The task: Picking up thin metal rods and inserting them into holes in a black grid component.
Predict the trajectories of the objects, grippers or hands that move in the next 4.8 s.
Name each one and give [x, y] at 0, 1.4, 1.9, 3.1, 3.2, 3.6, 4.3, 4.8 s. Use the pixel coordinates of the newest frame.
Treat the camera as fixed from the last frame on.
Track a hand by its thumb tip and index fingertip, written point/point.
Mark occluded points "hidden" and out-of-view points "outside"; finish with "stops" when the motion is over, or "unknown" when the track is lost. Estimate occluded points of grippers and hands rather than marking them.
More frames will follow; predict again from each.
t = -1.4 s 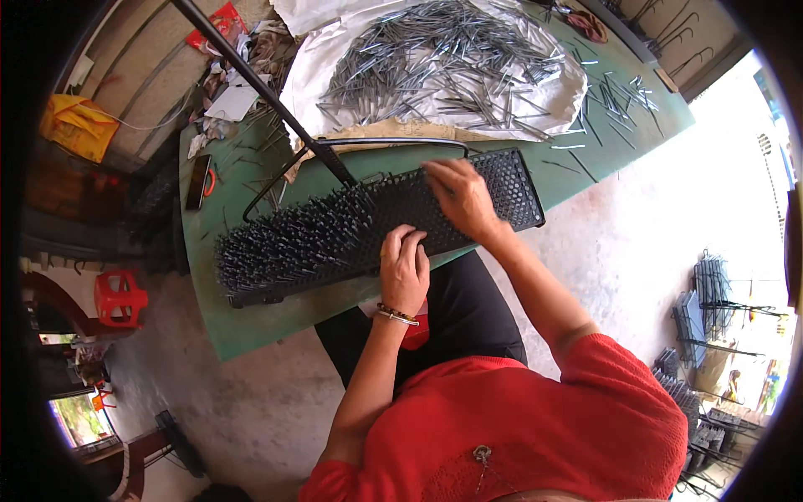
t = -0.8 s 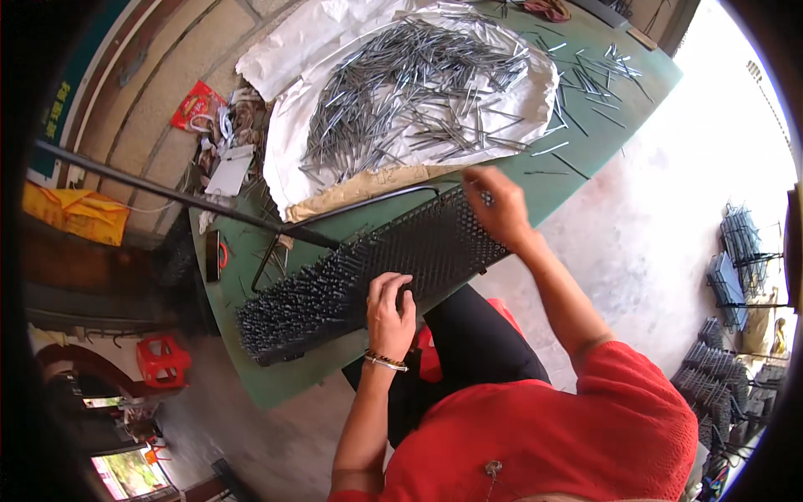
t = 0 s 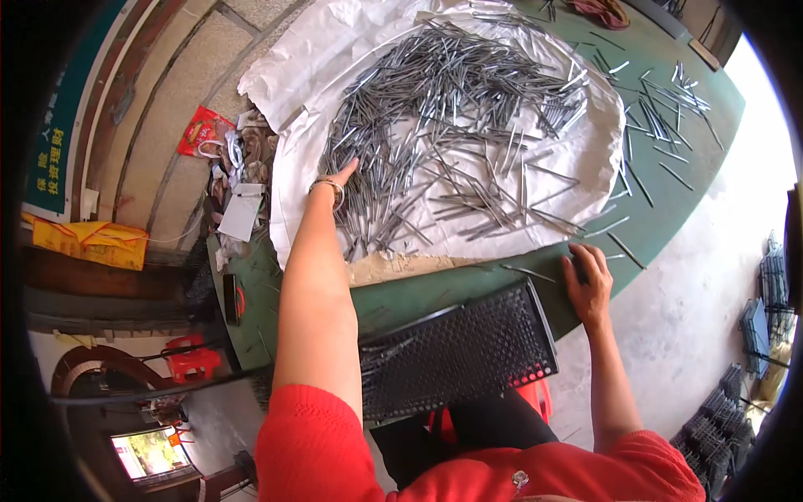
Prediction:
bundle of thin metal rods: hidden [363, 126] [394, 113] [448, 120] [439, 111] [460, 155] [501, 363] [458, 434]
left hand: [352, 165]/[316, 185] [378, 148]/[367, 148] [424, 128]/[396, 118] [463, 132]/[435, 120] [462, 124]/[436, 110] [463, 129]/[464, 137] [524, 385]/[528, 364] [471, 443]/[480, 426]
right hand: [562, 261]/[569, 245] [566, 254]/[568, 247] [565, 255]/[567, 248] [565, 257]/[567, 249] [564, 257]/[567, 250] [564, 255]/[566, 248] [550, 256]/[481, 265] [447, 393]/[447, 395]

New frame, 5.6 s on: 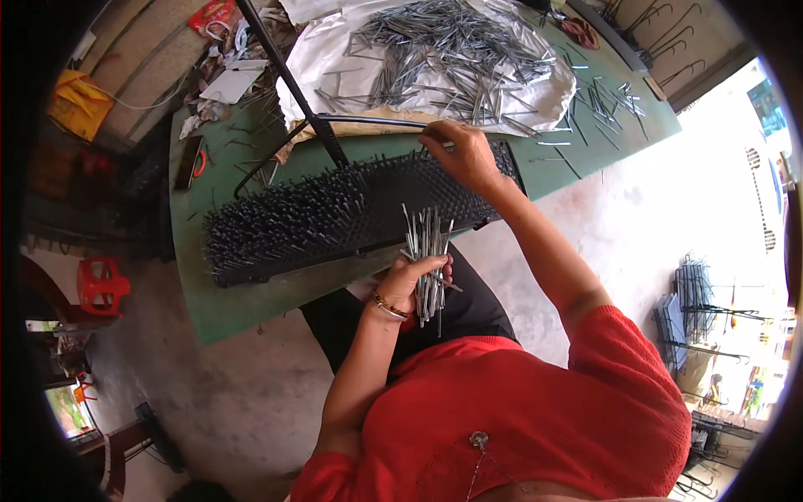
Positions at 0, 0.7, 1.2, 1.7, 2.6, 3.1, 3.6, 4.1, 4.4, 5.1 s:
few thin metal rods: hidden hidden hidden hidden hidden hidden hidden [453, 191] [446, 190] [454, 141]
right hand: [426, 140]/[431, 132] [424, 151]/[424, 136] [426, 153]/[428, 139] [423, 200]/[425, 202] [438, 134]/[444, 129] [438, 144]/[440, 137] [432, 195]/[442, 212] [455, 156]/[458, 173] [447, 155]/[450, 167] [465, 126]/[463, 117]

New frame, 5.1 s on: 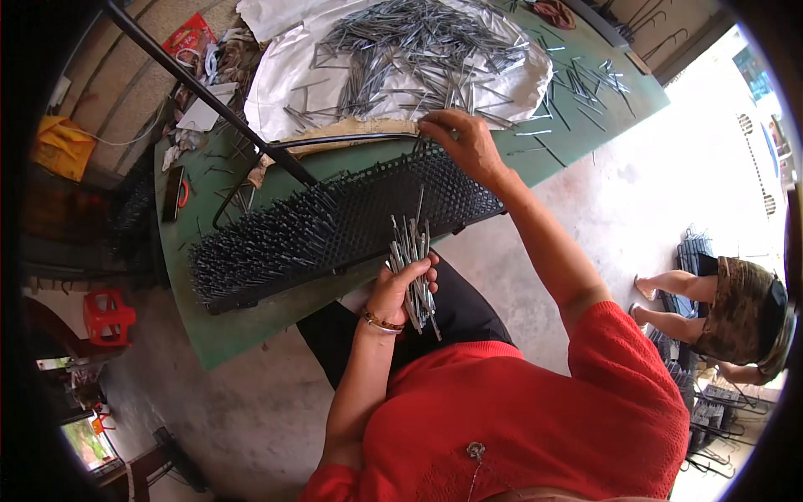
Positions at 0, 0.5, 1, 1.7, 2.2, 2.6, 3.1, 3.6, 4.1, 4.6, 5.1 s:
bundle of thin metal rods: [413, 270] [413, 271] [413, 272] [413, 272] [415, 274] [417, 274] [417, 273] [420, 271] [428, 271] [425, 267] [435, 265]
left hand: [425, 262]/[428, 254] [426, 263]/[427, 254] [425, 263]/[427, 256] [426, 263]/[427, 256] [428, 266]/[430, 250] [430, 267]/[431, 248] [431, 269]/[432, 251] [434, 265]/[436, 247] [440, 261]/[445, 252] [439, 261]/[442, 246] [452, 264]/[452, 249]
right hand: [428, 130]/[426, 121] [422, 142]/[419, 135] [430, 128]/[427, 122] [422, 143]/[421, 133] [421, 148]/[423, 140] [425, 135]/[427, 106] [426, 144]/[425, 126] [426, 178]/[421, 165] [440, 128]/[443, 112] [440, 146]/[439, 134] [428, 207]/[430, 212]

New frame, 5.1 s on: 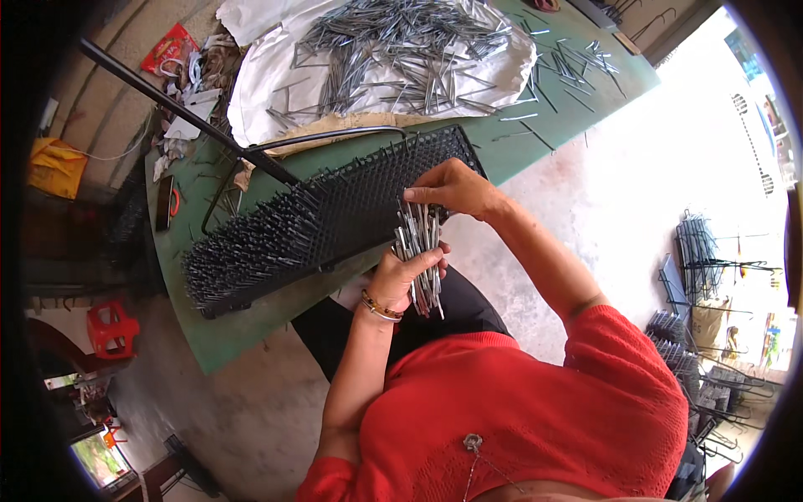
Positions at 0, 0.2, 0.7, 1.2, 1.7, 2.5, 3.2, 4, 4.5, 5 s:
thin metal rod: hidden hidden [432, 175] [433, 147] [429, 152] [431, 146] [442, 143] hidden hidden hidden
left hand: [437, 254]/[437, 239] [439, 250]/[439, 236] [445, 251]/[445, 241] [441, 246]/[445, 234] [441, 248]/[442, 232] [431, 248]/[432, 231] [436, 247]/[438, 233] [435, 247]/[438, 235] [435, 236]/[438, 221] [441, 240]/[445, 230]
right hand: [409, 198]/[412, 202] [411, 193]/[417, 200] [438, 132]/[429, 145] [433, 102]/[431, 107] [423, 116]/[420, 97] [438, 168]/[424, 157] [442, 112]/[443, 91] [428, 138]/[425, 126] [425, 203]/[437, 209] [445, 112]/[446, 102]

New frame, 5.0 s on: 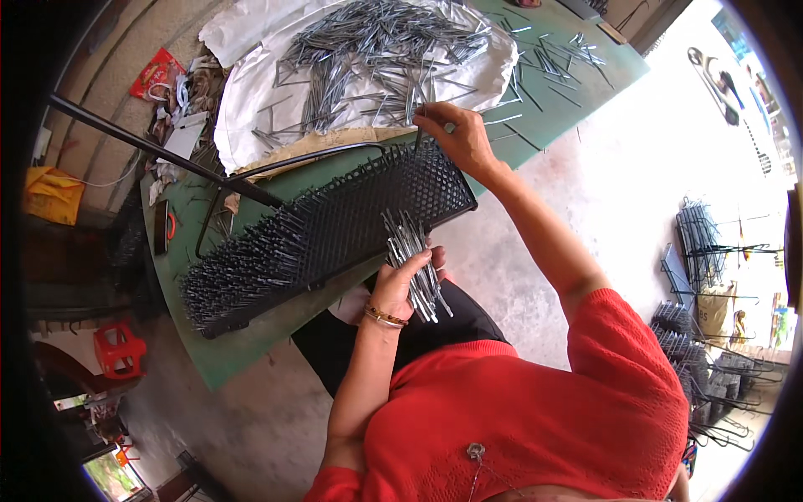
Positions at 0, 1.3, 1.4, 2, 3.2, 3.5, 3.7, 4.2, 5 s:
bundle of thin metal rods: [415, 265] [411, 263] [411, 262] [427, 262] [425, 263] [417, 260] [406, 259] [374, 286] [370, 286]
left hand: [426, 253]/[430, 242] [426, 260]/[428, 248] [426, 260]/[428, 248] [445, 264]/[447, 249] [440, 258]/[442, 242] [430, 255]/[432, 238] [421, 254]/[422, 235] [386, 280]/[389, 261] [379, 276]/[381, 257]
right hand: [420, 123]/[422, 112] [412, 147]/[412, 136] [412, 148]/[412, 139] [416, 197]/[412, 200] [432, 140]/[425, 128] [425, 161]/[423, 152] [397, 212]/[406, 219] [354, 171]/[358, 166] [334, 171]/[329, 156]

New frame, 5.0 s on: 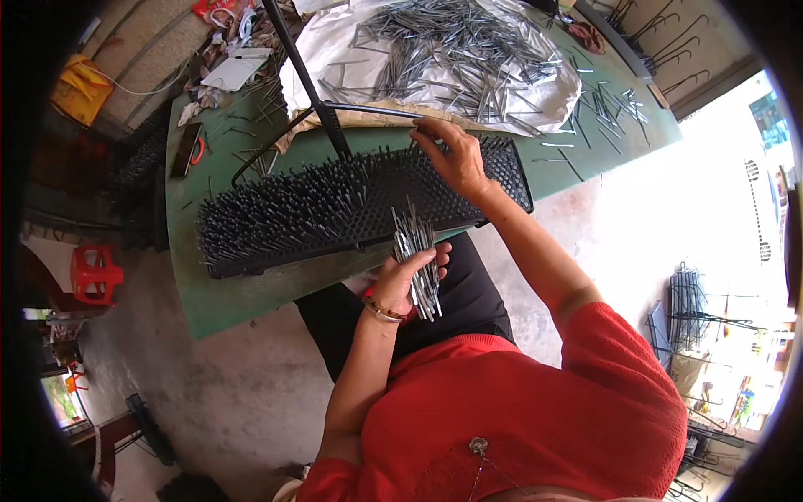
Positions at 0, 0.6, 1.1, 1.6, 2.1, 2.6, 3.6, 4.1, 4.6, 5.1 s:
few thin metal rods: hidden hidden hidden hidden [439, 188] [433, 144] hidden hidden hidden hidden
right hand: [417, 139]/[418, 123] [412, 152]/[411, 139] [413, 157]/[407, 140] [420, 213]/[425, 217] [443, 152]/[443, 159] [442, 125]/[439, 121] [446, 141]/[440, 137] [439, 138]/[436, 132] [438, 143]/[435, 133] [432, 148]/[429, 138]

